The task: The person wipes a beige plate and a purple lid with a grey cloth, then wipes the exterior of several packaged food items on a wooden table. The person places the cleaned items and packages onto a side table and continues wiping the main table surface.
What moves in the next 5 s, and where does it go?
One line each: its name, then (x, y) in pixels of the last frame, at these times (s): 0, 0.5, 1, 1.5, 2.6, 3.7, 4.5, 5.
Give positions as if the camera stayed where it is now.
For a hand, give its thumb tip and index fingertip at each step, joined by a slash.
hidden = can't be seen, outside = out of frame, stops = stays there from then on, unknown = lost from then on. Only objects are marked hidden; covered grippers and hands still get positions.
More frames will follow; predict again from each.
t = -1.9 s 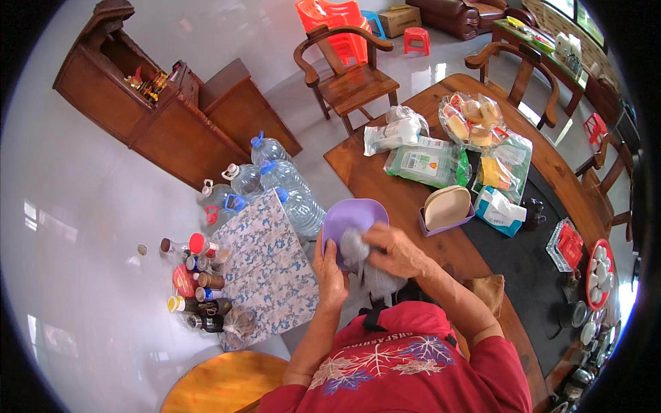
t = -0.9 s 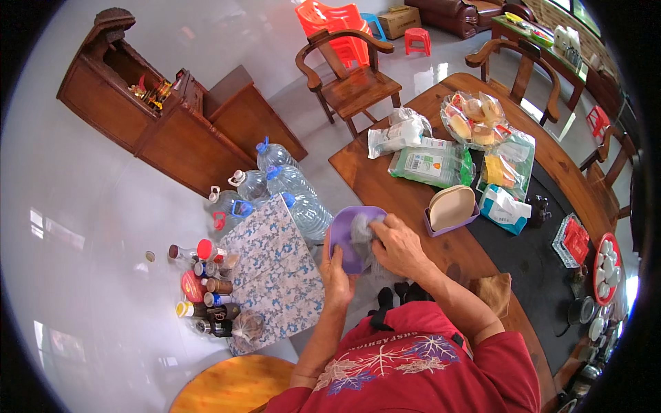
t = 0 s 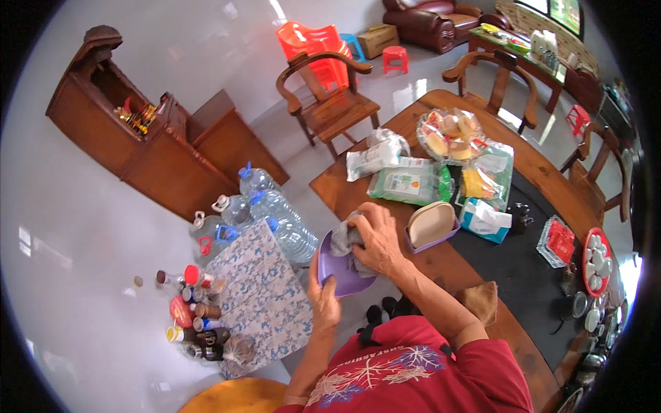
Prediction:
purple square plate: (344, 264) (344, 289) (341, 266) (338, 282) (335, 250) (341, 248) (334, 264) (334, 258)
grey cloth: (348, 243) (328, 269) (359, 257) (336, 260) (332, 259) (333, 257) (337, 232) (354, 264)
left hand: (335, 278)/(320, 253) (334, 280)/(330, 266) (330, 269)/(326, 259) (333, 276)/(331, 263) (305, 265)/(314, 254) (310, 263)/(317, 248) (326, 271)/(316, 254) (318, 269)/(311, 253)
right hand: (357, 245)/(350, 221) (338, 268)/(322, 254) (362, 256)/(362, 230) (347, 262)/(332, 246) (338, 283)/(323, 267) (339, 277)/(327, 256) (339, 250)/(336, 230) (364, 279)/(354, 257)

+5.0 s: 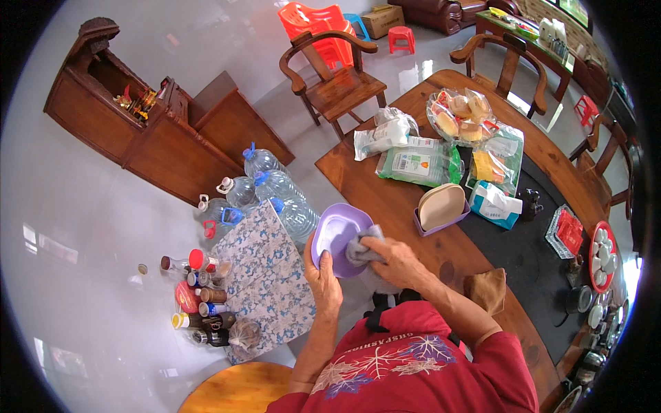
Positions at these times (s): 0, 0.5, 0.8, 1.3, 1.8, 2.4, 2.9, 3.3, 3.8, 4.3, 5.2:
purple square plate: (342, 241) (343, 241) (344, 246) (346, 246) (347, 245) (337, 245) (359, 247) (340, 257) (350, 246) (442, 206) (434, 216)
grey cloth: (362, 247) (357, 220) (367, 252) (358, 222) (344, 269) (349, 227) (338, 233) (357, 274) (402, 252) (447, 249) (447, 251)
left hand: (326, 252)/(318, 236) (328, 251)/(319, 230) (327, 252)/(320, 234) (330, 251)/(319, 231) (316, 253)/(321, 238) (314, 250)/(312, 233) (314, 254)/(322, 239) (318, 257)/(318, 244) (326, 244)/(325, 234) (421, 202)/(419, 196) (421, 225)/(413, 215)
right hand: (373, 263)/(363, 240) (366, 237)/(353, 218) (372, 261)/(362, 244) (365, 245)/(356, 225) (360, 275)/(346, 269) (358, 250)/(347, 228) (346, 253)/(335, 231) (373, 285)/(365, 280) (401, 264)/(401, 252) (441, 263)/(449, 246) (441, 265)/(450, 247)

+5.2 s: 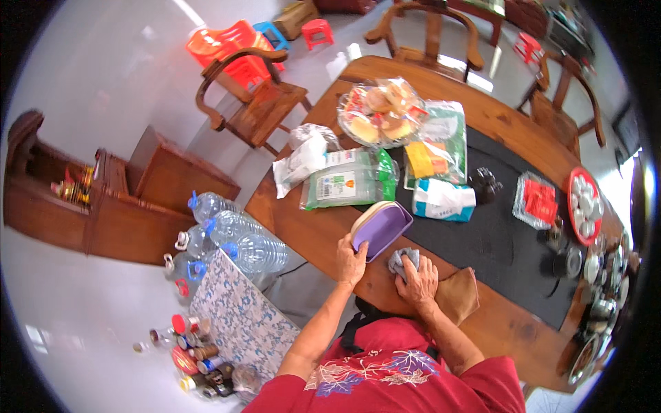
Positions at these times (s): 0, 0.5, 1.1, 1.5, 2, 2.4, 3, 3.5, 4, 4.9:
purple square plate: (378, 229) (363, 242) (254, 313) (261, 357) (229, 359) (223, 357) (218, 355) stops
grey cloth: (403, 261) (411, 255) (409, 243) (358, 265) (340, 261) (350, 259) (360, 253) (345, 268) (316, 246) (383, 244)
purple holder with beige plates: (384, 229) (377, 232) (273, 300) (278, 346) (242, 352) (234, 352) (226, 352) stops
left hand: (367, 243)/(356, 234) (362, 247)/(351, 238) (279, 312)/(276, 310) (288, 357)/(287, 358) (263, 360)/(261, 361) (258, 360)/(255, 363) (251, 358)/(252, 362) (251, 362)/(253, 358) (245, 336)/(247, 336) (319, 186)/(297, 155)
right hand: (401, 277)/(404, 257) (408, 269)/(412, 248) (410, 254)/(408, 235) (366, 275)/(351, 261) (347, 272)/(330, 256) (356, 270)/(337, 251) (367, 264)/(351, 244) (348, 277)/(340, 257) (319, 261)/(314, 239) (382, 256)/(387, 235)

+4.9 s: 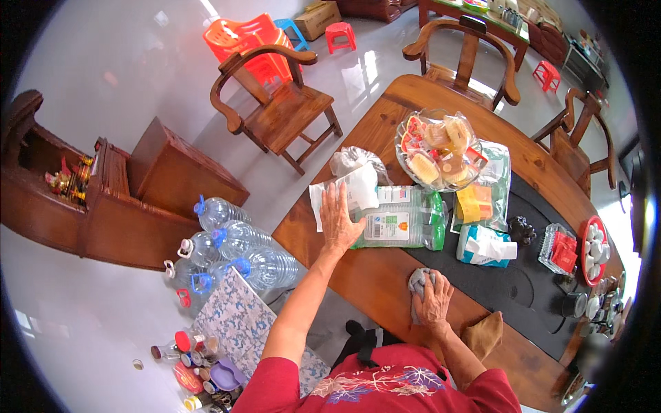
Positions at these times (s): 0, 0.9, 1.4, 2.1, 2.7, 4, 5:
grey cloth: (420, 284) (424, 283) (345, 307) (315, 287) (293, 322) (286, 308) (341, 284)
white and teal food packet: (345, 196) (307, 247) (337, 295) (322, 328) (321, 327) (299, 307) (296, 324)
left hand: (361, 219)/(342, 184) (289, 246)/(293, 234) (335, 304)/(343, 288) (321, 336)/(316, 310) (330, 334)/(322, 312) (274, 310)/(292, 292) (293, 334)/(283, 309)
right hand: (417, 295)/(426, 275) (420, 292)/(429, 273) (351, 320)/(342, 298) (319, 301)/(312, 278) (309, 328)/(284, 320) (300, 319)/(280, 312) (342, 292)/(333, 273)

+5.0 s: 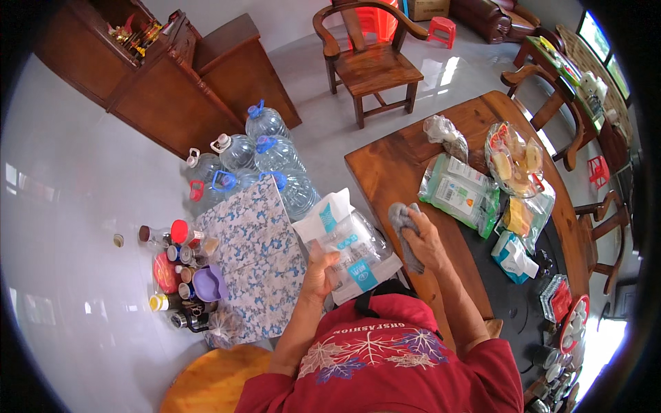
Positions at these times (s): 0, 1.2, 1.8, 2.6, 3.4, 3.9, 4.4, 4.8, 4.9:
grey cloth: (405, 225) (362, 246) (334, 242) (349, 228) (373, 197) (352, 208) (342, 289) (357, 235) (335, 278)
white and teal food packet: (347, 246) (347, 241) (361, 257) (372, 273) (353, 246) (344, 241) (313, 232) (306, 229) (301, 229)
left hand: (340, 256)/(334, 227) (339, 252)/(343, 231) (355, 277)/(352, 245) (361, 285)/(366, 241) (332, 267)/(340, 233) (331, 257)/(337, 230) (301, 241)/(316, 227) (300, 238)/(313, 224) (302, 238)/(311, 222)
right hand: (402, 232)/(401, 211) (361, 263)/(357, 235) (347, 256)/(330, 239) (354, 232)/(341, 215) (382, 205)/(378, 181) (365, 224)/(346, 200) (358, 288)/(334, 287) (369, 253)/(350, 235) (360, 278)/(334, 267)

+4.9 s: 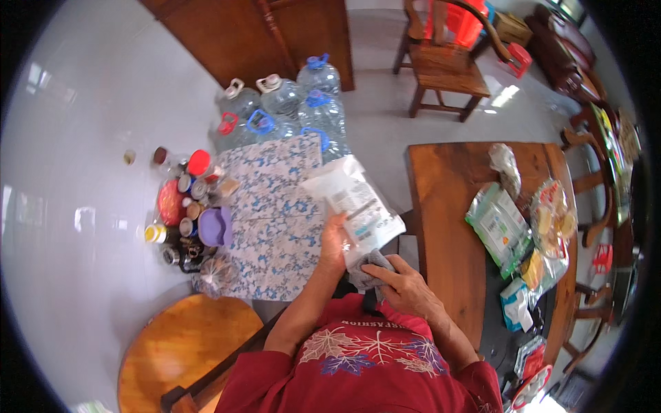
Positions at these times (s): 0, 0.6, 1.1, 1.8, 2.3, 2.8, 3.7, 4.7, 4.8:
grey cloth: (369, 272) (365, 262) (382, 267) (377, 273) (432, 272) (453, 282) (478, 252) (457, 253) (435, 264)
white and teal food packet: (352, 209) (309, 223) (253, 227) (249, 214) (251, 224) stops
green and clear food packet: (499, 227) (499, 227) (499, 227) (499, 227) (499, 227) (500, 229) (469, 261) (470, 267) (473, 266)
left hand: (346, 216)/(357, 201) (311, 220)/(304, 217) (257, 225)/(254, 222) (267, 233)/(255, 215) (305, 213)/(301, 202) (462, 212)/(457, 213) (429, 269)/(428, 265) (424, 277)/(429, 269) (425, 276)/(429, 268)
right hand: (392, 278)/(373, 260) (380, 270)/(361, 253) (389, 278)/(374, 260) (381, 286)/(375, 266) (439, 273)/(449, 263) (457, 288)/(469, 276) (474, 266)/(489, 254) (459, 266)/(466, 254) (440, 277)/(448, 262)

